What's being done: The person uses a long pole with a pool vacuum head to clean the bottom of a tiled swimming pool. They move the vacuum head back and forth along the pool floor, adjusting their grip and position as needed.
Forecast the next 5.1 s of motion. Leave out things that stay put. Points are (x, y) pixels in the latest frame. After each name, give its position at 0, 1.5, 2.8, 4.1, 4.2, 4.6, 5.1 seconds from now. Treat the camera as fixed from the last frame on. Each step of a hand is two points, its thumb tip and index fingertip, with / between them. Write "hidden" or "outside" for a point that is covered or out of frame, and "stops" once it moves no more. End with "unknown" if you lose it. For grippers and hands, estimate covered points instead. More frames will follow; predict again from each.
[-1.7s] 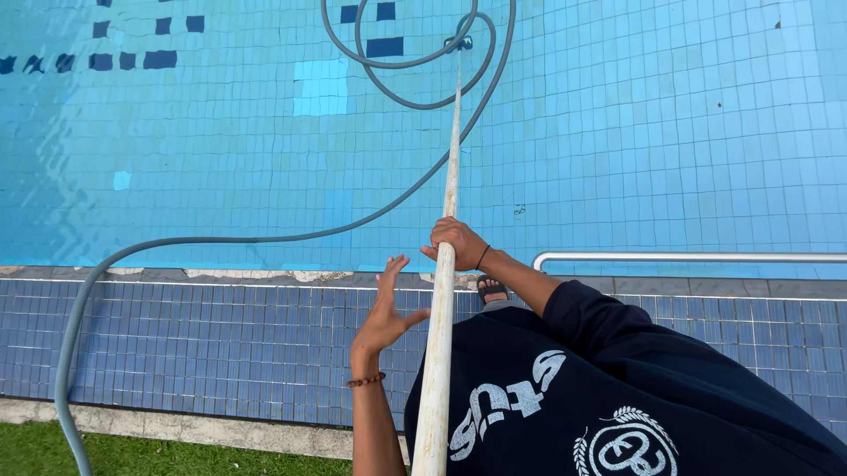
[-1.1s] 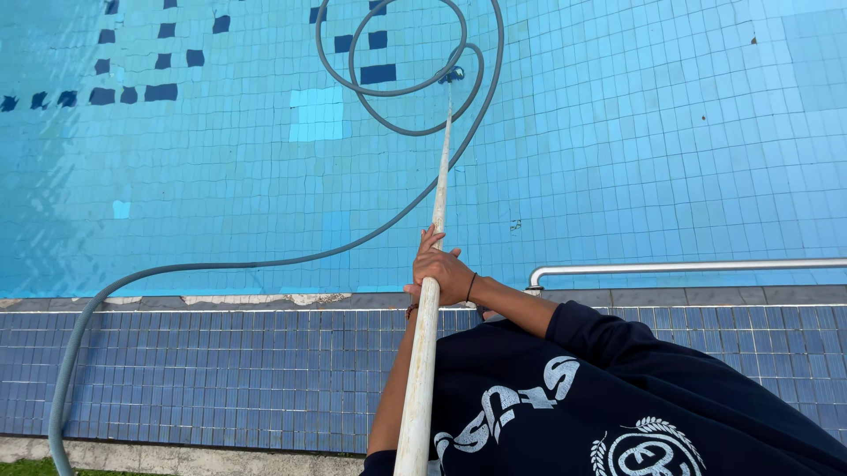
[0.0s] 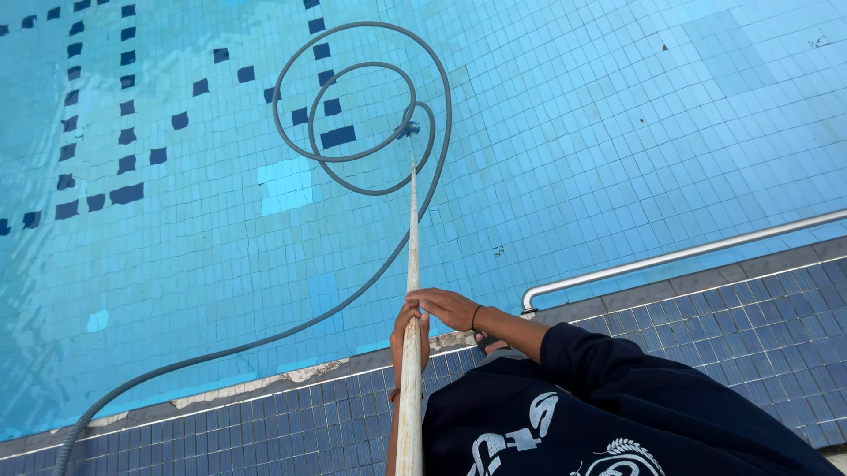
long white pool vacuum pole with blue head: (413, 297) (427, 317) (437, 338) (425, 317) (425, 319) (424, 327) (424, 339)
left hand: (427, 315)/(424, 316) (451, 349)/(442, 353) (466, 391)/(455, 390) (431, 340)/(406, 309) (434, 323)/(413, 303) (431, 308)/(424, 288) (431, 303)/(433, 293)
right hand: (422, 305)/(410, 301) (441, 312)/(415, 298) (421, 324)/(435, 315) (406, 329)/(428, 321) (406, 335)/(429, 325) (406, 345)/(430, 333) (406, 358)/(430, 344)

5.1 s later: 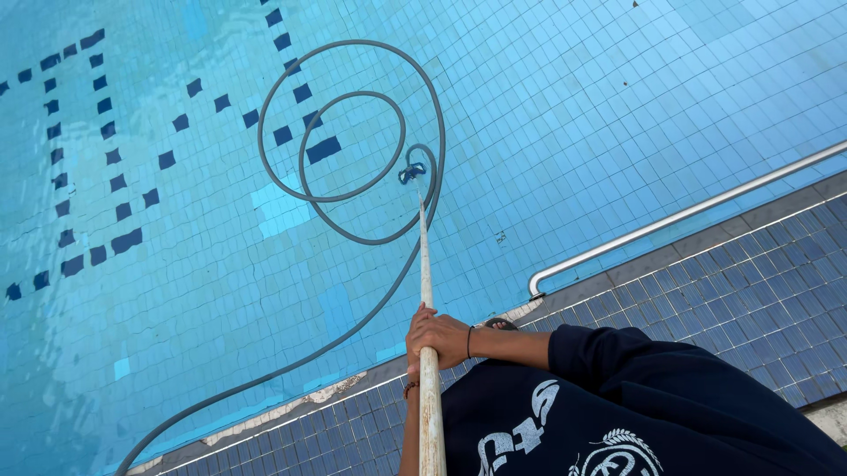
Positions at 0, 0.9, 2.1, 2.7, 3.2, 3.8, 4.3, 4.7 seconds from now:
long white pool vacuum pole with blue head: (429, 352) (427, 368) (440, 374) (445, 372) (443, 368) (447, 382) (449, 386) (448, 391)
left hand: (431, 314)/(432, 303) (425, 323)/(436, 327) (460, 353)/(447, 365) (466, 370)/(451, 385) (472, 391)/(455, 411) (471, 409)/(461, 428) (472, 422)/(464, 442) (473, 432)/(463, 451)
right hand: (412, 377)/(434, 358) (427, 398)/(424, 382) (423, 332)/(423, 348) (427, 340)/(437, 351) (422, 346)/(440, 357) (424, 353)/(444, 364) (426, 360)/(447, 368) (428, 363)/(448, 372)

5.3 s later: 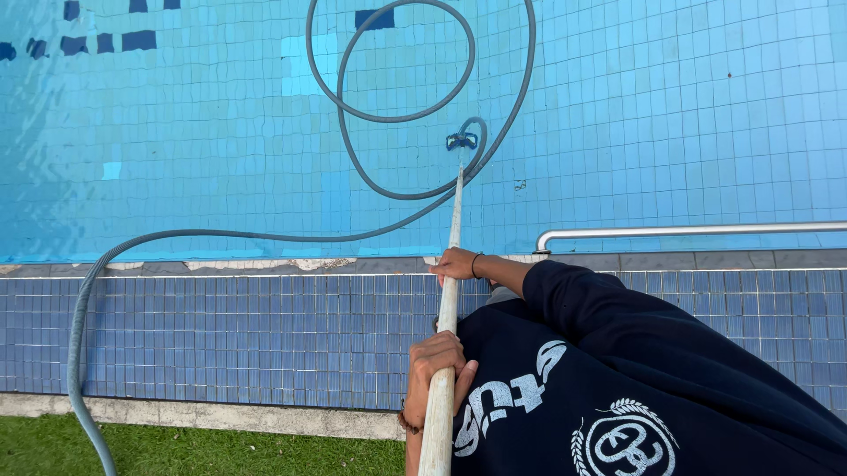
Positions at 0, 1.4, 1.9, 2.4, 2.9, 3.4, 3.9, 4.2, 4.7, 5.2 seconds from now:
long white pool vacuum pole with blue head: (447, 311) (467, 281) (474, 273) (477, 281) (475, 292) (467, 285) (459, 294) stops
left hand: (477, 359)/(462, 373) (469, 246)/(472, 230) (491, 261)/(486, 257) (501, 269)/(488, 273) (501, 280)/(489, 286) (490, 297)/(482, 298) (487, 331)/(470, 339) (478, 319)/(472, 347) (471, 316)/(474, 356) (474, 317)/(477, 358)
right hand: (429, 272)/(444, 286) (449, 252)/(466, 287) (453, 260)/(465, 289) (487, 275)/(465, 254) (472, 286)/(469, 276) (448, 281)/(464, 275) (443, 280)/(463, 272) (445, 281)/(465, 273) (445, 283)/(465, 276) (451, 286)/(467, 279)

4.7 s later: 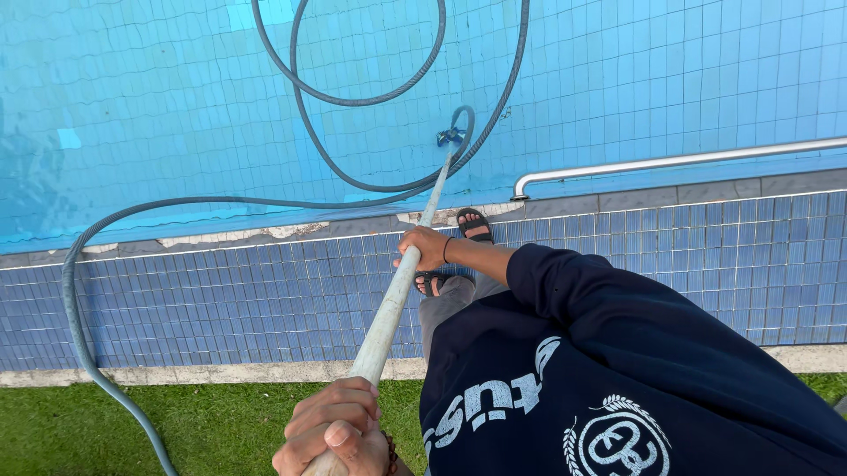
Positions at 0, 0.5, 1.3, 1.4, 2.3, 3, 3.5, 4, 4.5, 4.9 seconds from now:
long white pool vacuum pole with blue head: (393, 304) (395, 311) (376, 311) (374, 314) (349, 346) (268, 249) (272, 266) (250, 312) (284, 390) (323, 359)
left hand: (334, 421)/(366, 428) (337, 422)/(370, 429) (320, 376)/(324, 392) (330, 358)/(339, 380) (356, 321)/(333, 337) (371, 192)/(353, 204) (374, 184)/(363, 202) (352, 255)/(340, 247) (328, 326)/(330, 340) (273, 453)/(269, 434)
right hand: (398, 268)/(419, 258) (403, 272)/(420, 263) (393, 264)/(416, 258) (394, 264)/(415, 257) (387, 257)/(401, 250) (360, 242)/(368, 211) (458, 64)/(459, 34) (302, 318)/(290, 220) (321, 279)/(306, 281) (351, 271)/(374, 286)

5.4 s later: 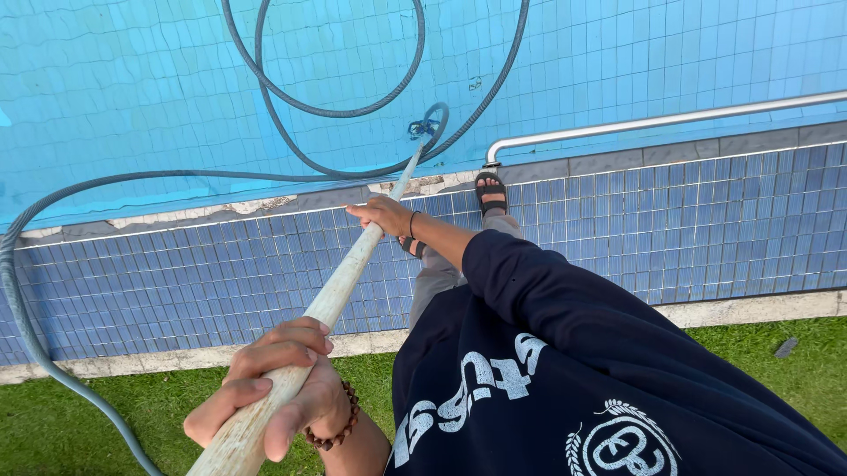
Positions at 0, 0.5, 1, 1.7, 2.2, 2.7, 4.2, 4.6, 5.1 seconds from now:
long white pool vacuum pole with blue head: (336, 291) (373, 269) (372, 274) (347, 303) (355, 322) (368, 337) (402, 388) (404, 391) (401, 380)
left hand: (282, 434)/(245, 382) (300, 381)/(297, 376) (264, 417)/(270, 422) outside outside outside outside outside outside
right hand: (358, 222)/(345, 213) (382, 212)/(372, 207) (373, 211)/(390, 229) (355, 237)/(377, 249) (359, 260)/(383, 271) (366, 280)/(393, 290) (400, 311)/(391, 314) (394, 320)/(402, 321) (383, 330)/(421, 321)

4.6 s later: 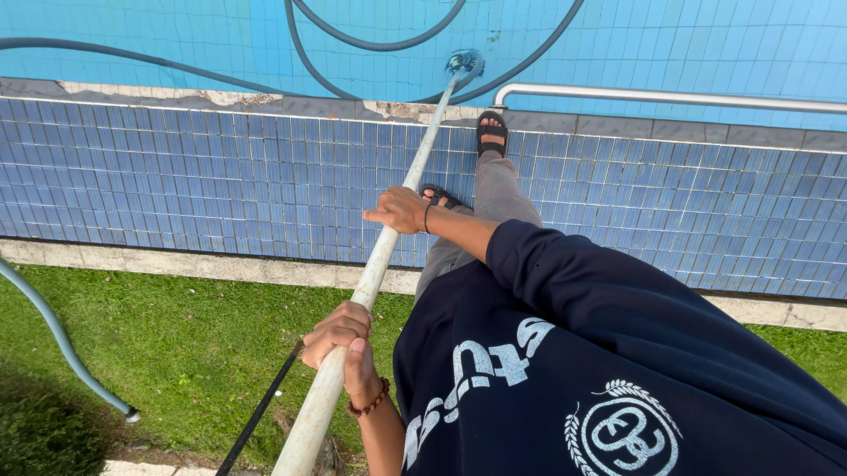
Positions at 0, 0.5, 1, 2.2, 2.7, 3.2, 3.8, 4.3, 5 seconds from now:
long white pool vacuum pole with blue head: (372, 278) (370, 267) (403, 258) (412, 252) (422, 238) (439, 213) (451, 198) (451, 193) (454, 187)
left hand: (361, 340)/(359, 347) (348, 347)/(351, 351) (385, 348)/(389, 352) (395, 338)/(399, 342) (403, 322)/(408, 325) (430, 284)/(436, 290) (450, 257)/(453, 261) (445, 246)/(449, 255) (447, 232)/(451, 240)
right hand: (371, 217)/(379, 223) (358, 225)/(400, 226) (403, 207)/(408, 211) (405, 205)/(433, 199) (423, 195)/(424, 199) (424, 173)/(458, 168) (439, 163)/(449, 166) (447, 158)/(446, 164) (447, 148)/(444, 155)

